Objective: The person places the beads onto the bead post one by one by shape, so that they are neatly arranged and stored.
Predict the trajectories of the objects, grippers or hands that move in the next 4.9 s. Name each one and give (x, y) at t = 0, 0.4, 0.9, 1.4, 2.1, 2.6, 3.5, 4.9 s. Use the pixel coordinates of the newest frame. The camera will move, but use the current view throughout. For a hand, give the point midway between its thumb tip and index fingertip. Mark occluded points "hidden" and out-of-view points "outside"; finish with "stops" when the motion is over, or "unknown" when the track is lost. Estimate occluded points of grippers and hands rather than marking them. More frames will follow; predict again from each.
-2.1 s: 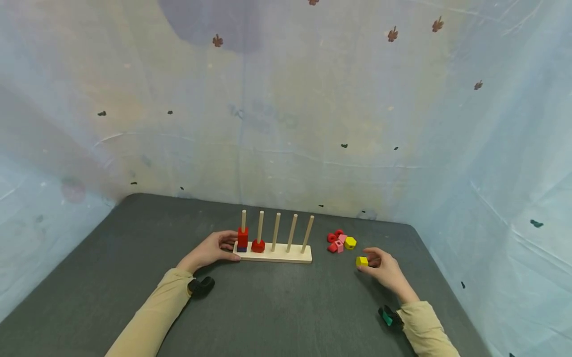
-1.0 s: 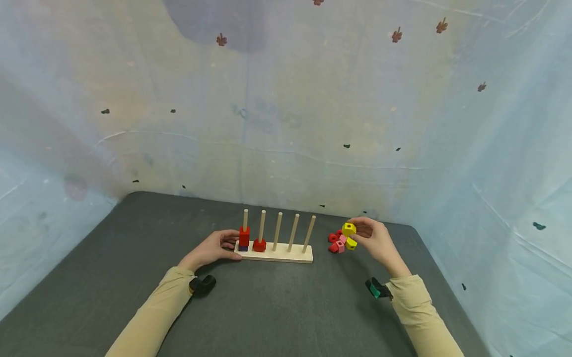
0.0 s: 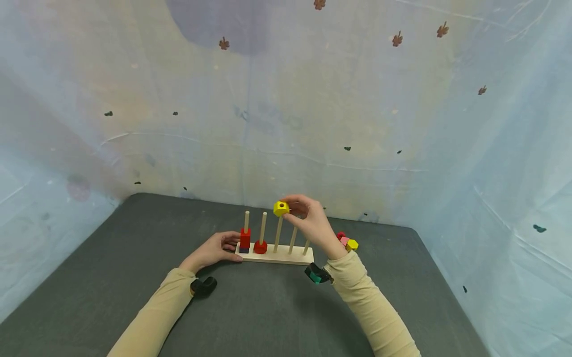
yellow hexagonal bead: (281, 208) (266, 209) (264, 210) (262, 229) (261, 239) stops
right hand: (279, 210) (262, 210) (262, 211) (259, 230) (259, 240) (273, 244) (341, 237) (350, 247)

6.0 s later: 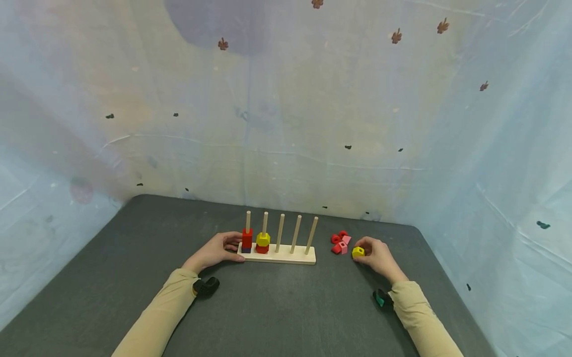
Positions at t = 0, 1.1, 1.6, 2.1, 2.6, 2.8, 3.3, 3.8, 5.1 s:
yellow hexagonal bead: (358, 253) (304, 202) (270, 208) (264, 209) (266, 216) (265, 224) (264, 231) stops
right hand: (352, 254) (299, 204) (264, 209) (258, 211) (260, 216) (260, 222) (262, 229) (274, 235) (345, 243)

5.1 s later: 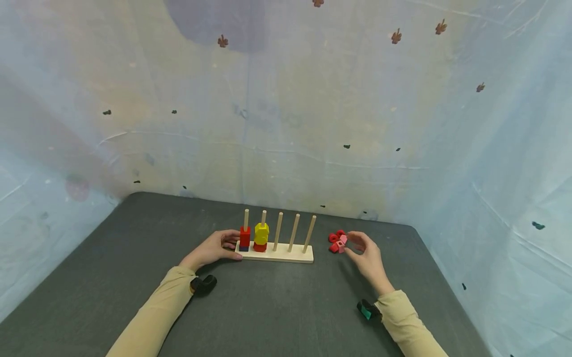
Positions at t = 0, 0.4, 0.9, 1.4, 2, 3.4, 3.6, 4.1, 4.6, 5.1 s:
pink triangular bead: (341, 246) (340, 246) (341, 251) (342, 254) (342, 228) (280, 213) (280, 213) (279, 220) (276, 241) (274, 248)
red heart-shaped bead: (334, 249) (334, 249) (331, 253) (331, 262) stops
right hand: (343, 242) (337, 246) (336, 250) (341, 254) (340, 229) (279, 213) (277, 213) (278, 219) (275, 241) (275, 245)

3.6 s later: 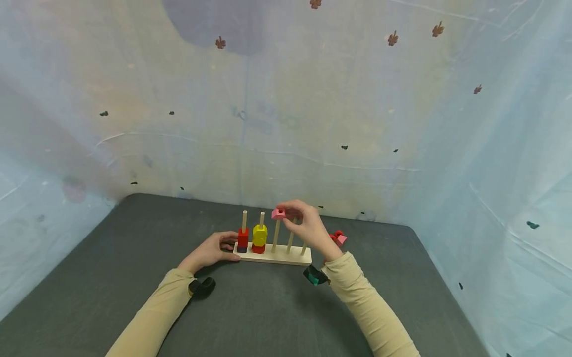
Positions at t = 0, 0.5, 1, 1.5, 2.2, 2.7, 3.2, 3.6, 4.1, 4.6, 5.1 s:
pink triangular bead: (278, 214) (277, 222) (274, 242) (272, 249) stops
right hand: (276, 215) (276, 220) (273, 242) (273, 246) (293, 250) (326, 231) (339, 235) (340, 238) (339, 238) (337, 243) (338, 250)

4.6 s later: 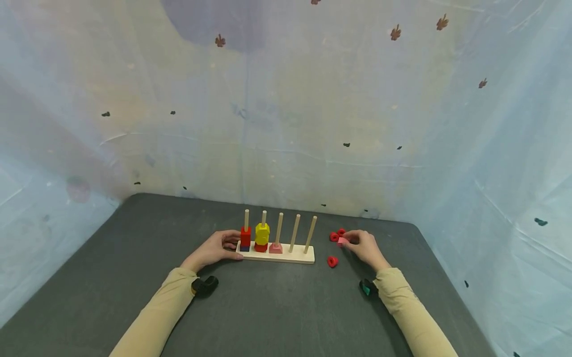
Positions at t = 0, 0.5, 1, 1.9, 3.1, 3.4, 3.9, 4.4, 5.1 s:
pink triangular bead: (343, 242) (341, 246) (344, 237) (305, 200) (281, 211) (280, 216) (278, 229) (276, 243) (277, 242)
right hand: (340, 241) (341, 248) (341, 240) (301, 202) (275, 211) (275, 217) (277, 229) (276, 243) (291, 243)

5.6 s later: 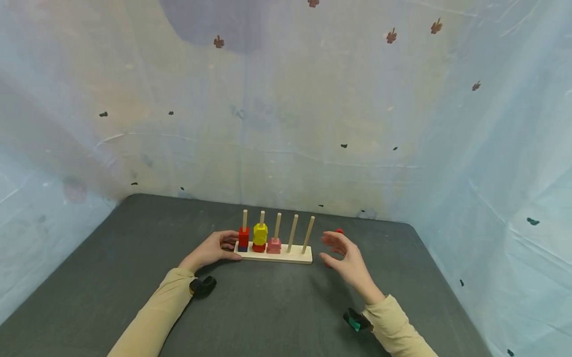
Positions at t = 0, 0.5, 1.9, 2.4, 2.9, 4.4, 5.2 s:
red heart-shaped bead: (330, 261) (330, 261) (329, 262) (326, 261) (334, 241) (297, 213) (291, 238)
right hand: (318, 245) (333, 251) (322, 264) (321, 263) (330, 244) (293, 215) (289, 236)

